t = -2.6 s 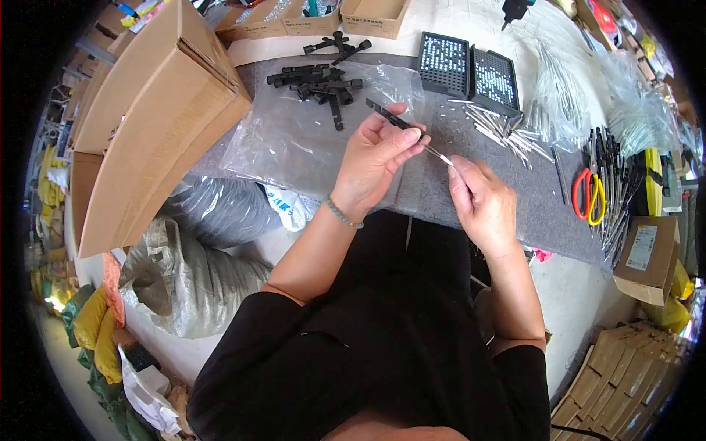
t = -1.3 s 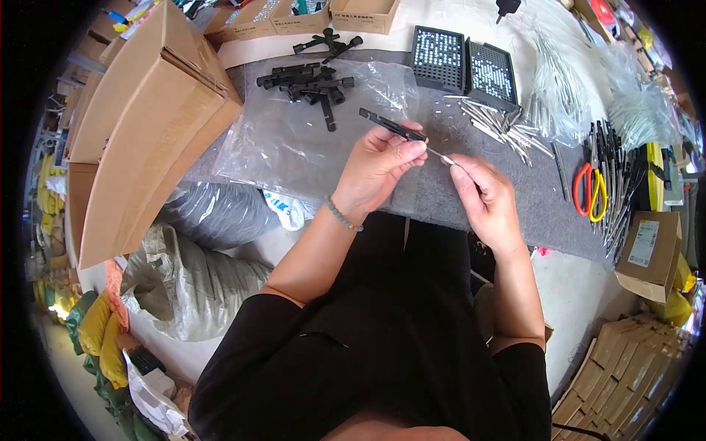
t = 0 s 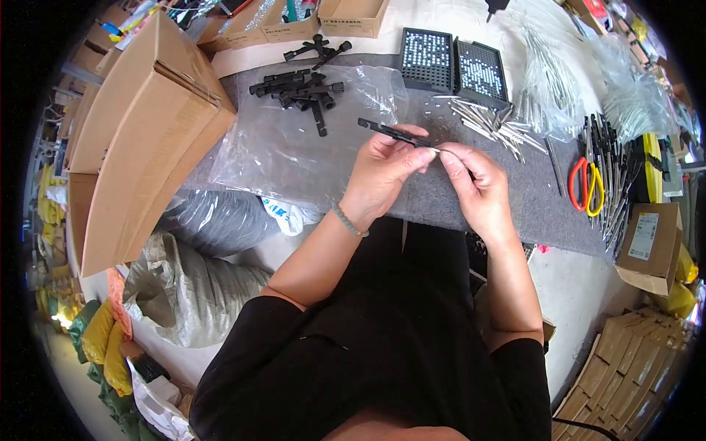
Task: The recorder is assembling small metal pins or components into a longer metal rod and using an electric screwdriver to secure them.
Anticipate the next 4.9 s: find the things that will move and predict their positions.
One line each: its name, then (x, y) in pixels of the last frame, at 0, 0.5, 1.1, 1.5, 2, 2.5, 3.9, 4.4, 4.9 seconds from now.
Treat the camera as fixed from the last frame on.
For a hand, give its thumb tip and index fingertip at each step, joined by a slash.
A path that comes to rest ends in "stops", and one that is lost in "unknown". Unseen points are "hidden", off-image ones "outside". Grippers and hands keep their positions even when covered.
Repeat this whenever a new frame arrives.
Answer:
black plastic sleeve: (393, 132) (391, 128) (402, 128) (401, 124) (404, 122) (402, 119) (391, 113) (393, 111) (618, 176)
silver metal rod assembly: (443, 152) (445, 150) (442, 149) (444, 151) (438, 151) (431, 148) (428, 144) (429, 143) (616, 191)
left hand: (418, 155)/(422, 134) (410, 151)/(417, 128) (429, 148)/(431, 134) (422, 141)/(428, 135) (417, 139)/(432, 136) (410, 134)/(431, 137) (404, 130)/(424, 126) (412, 132)/(432, 130) (426, 150)/(440, 145)
right hand: (443, 160)/(441, 149) (450, 157)/(443, 147) (437, 162)/(445, 127) (443, 164)/(448, 151) (436, 163)/(436, 152) (433, 157)/(429, 146) (427, 161)/(437, 148) (428, 156)/(437, 143) (605, 194)/(616, 186)

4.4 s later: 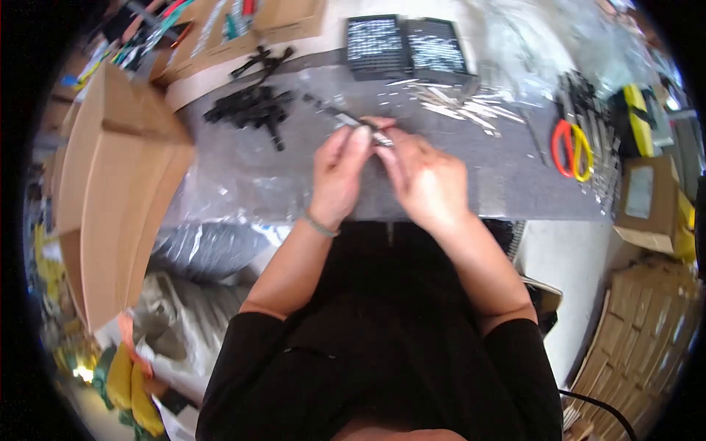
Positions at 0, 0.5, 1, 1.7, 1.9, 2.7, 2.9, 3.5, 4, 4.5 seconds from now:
black plastic sleeve: (336, 114) (597, 129) hidden hidden hidden hidden hidden hidden hidden hidden
silver metal rod assembly: (381, 138) (597, 145) hidden hidden hidden hidden hidden hidden hidden hidden
black plastic sleeve: (274, 132) (274, 132) (274, 132) (263, 126) (260, 131) (258, 148) (268, 154) (314, 145) (315, 145) (266, 138)
thin shiny metal prongs: hidden hidden hidden hidden hidden (531, 36) (455, 98) (370, 137) (368, 136) (491, 87)
left hand: (360, 131)/(382, 124) (380, 146)/(395, 136) (411, 205)/(405, 179) (274, 135)/(258, 146) (271, 137)/(258, 148) (256, 161)/(247, 165) (270, 168)/(272, 159) (352, 139)/(364, 133) (355, 139)/(365, 131) (350, 117)/(336, 82)
right hand: (382, 152)/(391, 136) (585, 150)/(596, 140) (572, 112)/(575, 95) (515, 62)/(519, 61) (512, 68)/(514, 64) (543, 51)/(538, 50) (474, 116)/(465, 114) (392, 153)/(389, 147) (392, 152)/(393, 145) (506, 104)/(500, 106)

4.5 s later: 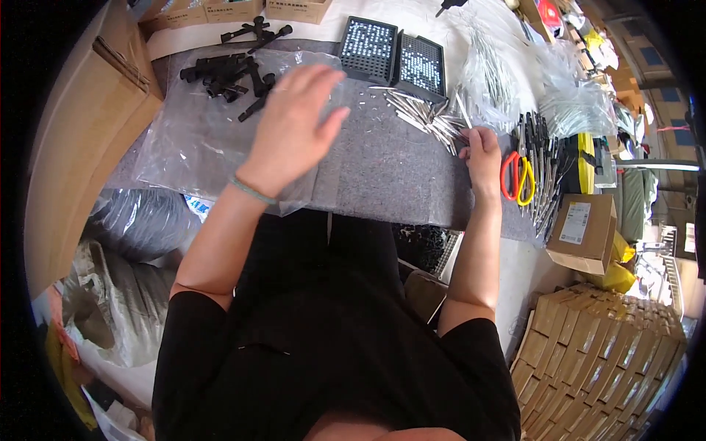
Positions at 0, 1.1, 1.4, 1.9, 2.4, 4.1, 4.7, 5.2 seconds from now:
thin shiny metal prongs: (463, 112) (401, 87) (396, 143) (392, 156) (313, 95) (338, 107) (286, 112) (284, 112)
silver metal tube: hidden (388, 151) (324, 112) (342, 121) (357, 128) (387, 142) (352, 132) (351, 130)
left hand: (338, 106)/(336, 70) (380, 168)/(385, 142) (323, 114)/(339, 99) (339, 121)/(351, 108) (365, 135)/(370, 123) (343, 110)/(372, 104) (341, 124)/(350, 113) (340, 124)/(349, 114)
right hand: (473, 130)/(466, 131) (405, 114)/(400, 115) (419, 169)/(422, 163) (406, 175)/(409, 168) (380, 165)/(396, 124) (391, 163)/(398, 150) stops

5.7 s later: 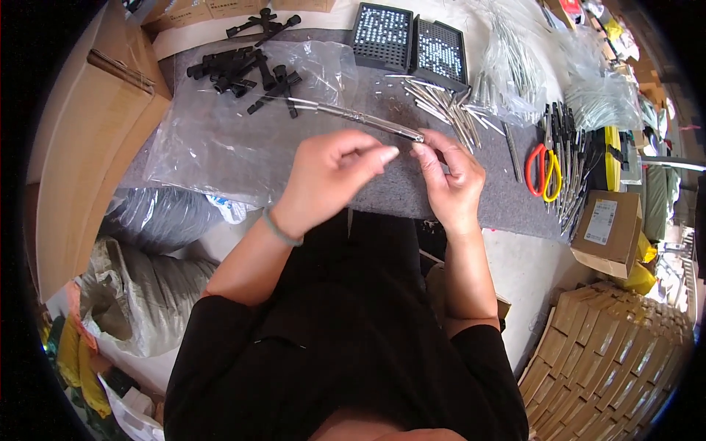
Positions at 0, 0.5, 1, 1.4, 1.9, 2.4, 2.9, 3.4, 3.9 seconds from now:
silver metal tube: (372, 121) (388, 123) (392, 125) stops
small pointed metal pin: hidden hidden hidden hidden (438, 112) (417, 132) (412, 133) (409, 130) (408, 128)
left hand: (382, 151)/(383, 142) (393, 131)/(390, 121) (393, 133)/(395, 122) (388, 135)/(396, 123) (391, 135)/(405, 125) (390, 133)/(401, 125) (389, 131)/(399, 127) (390, 131)/(400, 126) (392, 130)/(404, 119)
right hand: (414, 149)/(419, 135) (407, 140)/(411, 127) (404, 136)/(416, 112) (401, 137)/(412, 103) (440, 122)/(444, 117) (434, 144)/(436, 138) (429, 139)/(424, 131) (415, 137)/(417, 126) (411, 137)/(417, 124)

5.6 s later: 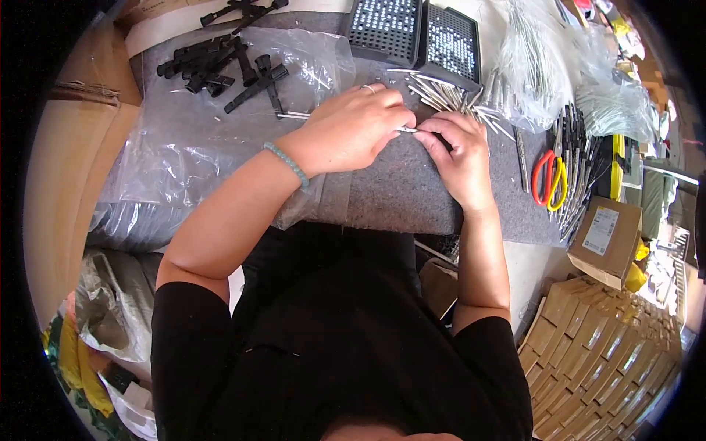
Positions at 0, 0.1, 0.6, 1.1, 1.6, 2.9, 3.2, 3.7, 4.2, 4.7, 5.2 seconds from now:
blue electric screwdriver: (527, 6) (527, 6) (527, 6) (527, 6) (527, 6) (527, 6) hidden outside (553, 9) (546, 8) (545, 3)
right hand: (416, 140)/(424, 126) (419, 137)/(427, 122) (570, 28)/(549, 4) (407, 143)/(420, 123) (406, 141)/(411, 124) (533, 57)/(541, 33) unknown

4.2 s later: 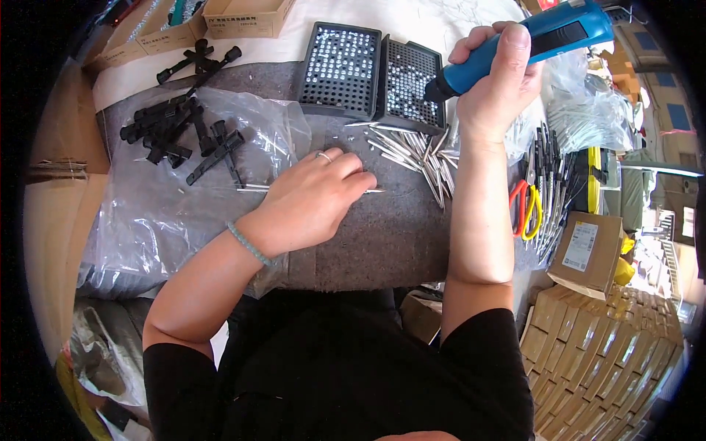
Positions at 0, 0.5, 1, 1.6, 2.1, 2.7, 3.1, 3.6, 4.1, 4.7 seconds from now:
blue electric screwdriver: (527, 44) (520, 43) (518, 37) (510, 140) (487, 143) (492, 133) (492, 154) (494, 136) (480, 100) (496, 134)
right hand: (521, 30)/(493, 29) (512, 32)/(485, 31) (492, 35)/(475, 27) (545, 172)/(459, 81) (501, 185)/(448, 99) (539, 209)/(442, 98) (528, 214)/(417, 99) (500, 208)/(417, 90) (503, 165)/(410, 56) (514, 206)/(410, 97)

